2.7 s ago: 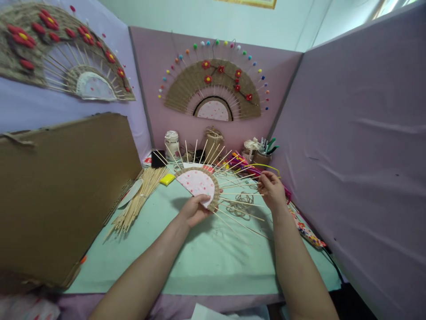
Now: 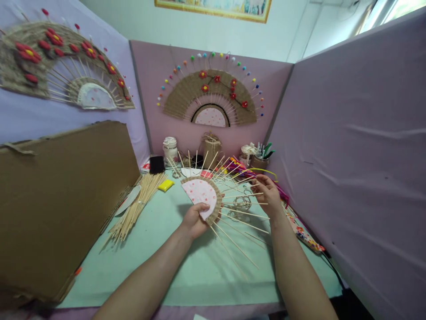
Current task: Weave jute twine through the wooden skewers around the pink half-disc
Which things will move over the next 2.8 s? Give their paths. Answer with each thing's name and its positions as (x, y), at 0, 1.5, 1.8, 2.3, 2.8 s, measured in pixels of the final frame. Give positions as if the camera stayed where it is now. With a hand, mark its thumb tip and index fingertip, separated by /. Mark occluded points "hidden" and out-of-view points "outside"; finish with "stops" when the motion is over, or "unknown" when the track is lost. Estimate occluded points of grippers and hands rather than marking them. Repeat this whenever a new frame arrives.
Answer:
pink half-disc fan with wooden skewers: (201, 196) (218, 205) (218, 206) (219, 207) (209, 198)
left hand: (209, 207)/(220, 196) (218, 227)/(230, 210) (215, 225)/(230, 210) (217, 228)/(230, 208) (211, 217)/(220, 195)
right hand: (256, 182)/(258, 177) (238, 186)/(240, 185) (235, 188)/(237, 187) (235, 187)/(238, 187) (244, 184)/(247, 182)

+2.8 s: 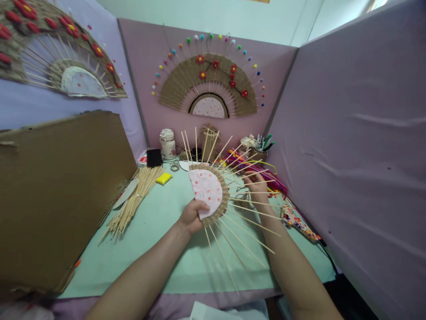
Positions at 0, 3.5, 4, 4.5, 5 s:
pink half-disc fan with wooden skewers: (207, 190) (214, 209) (214, 209) (215, 209) (208, 202)
jute twine strand: (242, 196) (233, 192) (234, 192) (235, 189) (242, 195)
left hand: (209, 210)/(219, 187) (208, 201)/(220, 195) (209, 202)/(220, 195) (210, 203)/(221, 196) (202, 197)/(214, 188)
right hand: (243, 176)/(246, 174) (228, 184)/(227, 184) (229, 183)/(229, 183) (232, 181)/(232, 181) (245, 175)/(248, 171)

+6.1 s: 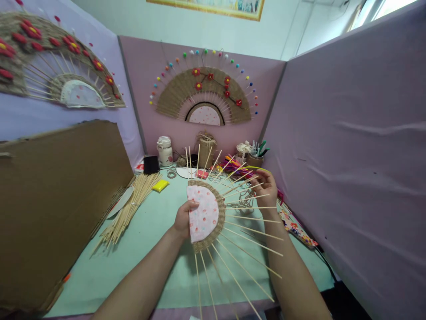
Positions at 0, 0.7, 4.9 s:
jute twine strand: (245, 200) (247, 202) (236, 195)
right hand: (251, 178)/(258, 172) (253, 180)/(260, 171) (237, 180)/(239, 177)

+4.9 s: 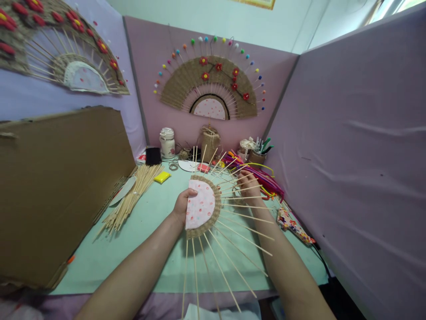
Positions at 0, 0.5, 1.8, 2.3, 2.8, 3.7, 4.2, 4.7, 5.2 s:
pink half-disc fan with wooden skewers: (202, 204) (203, 204) (207, 208) (200, 202) (187, 192) (153, 188) (142, 182) (142, 182) (154, 186)
jute twine strand: (237, 190) (242, 194) (227, 191) (222, 194) (216, 196) (191, 188) (217, 191) (221, 197) (222, 198)
left hand: (198, 195)/(209, 191) (200, 195)/(211, 192) (205, 196)/(217, 195) (196, 190)/(207, 187) (184, 181)/(193, 178) (144, 174)/(153, 162) (130, 173)/(140, 161) (136, 172)/(143, 160) (148, 176)/(156, 162)
right hand: (239, 175)/(241, 173) (249, 173)/(253, 168) (221, 185)/(221, 186) unknown

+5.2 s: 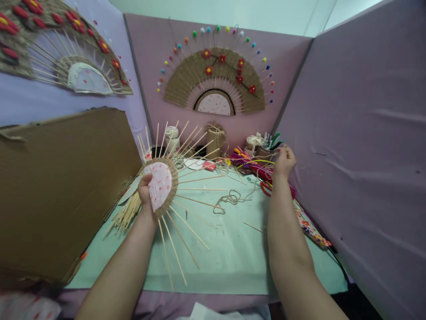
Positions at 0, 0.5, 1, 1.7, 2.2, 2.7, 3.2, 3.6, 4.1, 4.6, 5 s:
pink half-disc fan with wooden skewers: (159, 185) (179, 192) (188, 198) (192, 199) (194, 201) (195, 201) (197, 205) (199, 206) (200, 208) stops
jute twine strand: (228, 196) (222, 193) (223, 193) (234, 182) (229, 186) (225, 191) (232, 184) (236, 181) (237, 181) (240, 185) (241, 186)
left hand: (152, 175)/(160, 161) (174, 181)/(184, 173) (184, 187)/(194, 183) (189, 191)/(201, 188) (190, 194)/(201, 188) (193, 195)/(205, 189) (196, 198)/(208, 192) (197, 199)/(214, 189) (199, 202)/(216, 192) (198, 203)/(208, 199) (198, 206)/(210, 202)
right hand: (284, 148)/(275, 150) (224, 159)/(222, 156) (204, 176)/(204, 178) (202, 174)/(204, 176) unknown

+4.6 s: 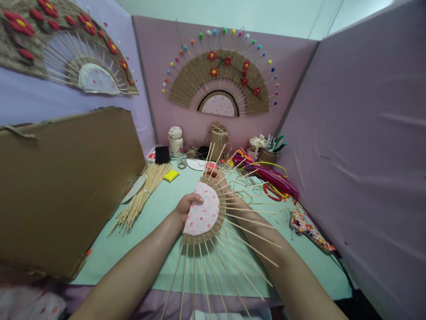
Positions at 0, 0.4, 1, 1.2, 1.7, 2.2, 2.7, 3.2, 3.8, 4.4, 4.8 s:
pink half-disc fan with wooden skewers: (204, 210) (204, 212) (203, 212) (204, 213) (205, 214) (206, 214) (206, 216) (206, 215) (205, 218) stops
jute twine strand: (243, 187) (244, 187) (244, 187) (244, 188) (246, 188) (247, 186) (237, 180) (237, 181) (234, 185) (236, 188) (234, 192)
left hand: (202, 203)/(212, 200) (201, 206)/(213, 202) (202, 187)/(212, 193) (204, 190)/(213, 194) (207, 193)/(213, 198) (209, 197)/(214, 199) stops
right hand: (203, 175)/(207, 174) (204, 175)/(206, 175) (208, 172)/(211, 173) (209, 173)/(211, 172) (210, 171)/(211, 171) (215, 167)/(217, 166) (232, 162)/(231, 156) (231, 152)/(229, 146) (223, 151)/(224, 149) (220, 148)/(220, 145) (201, 173)/(203, 171)

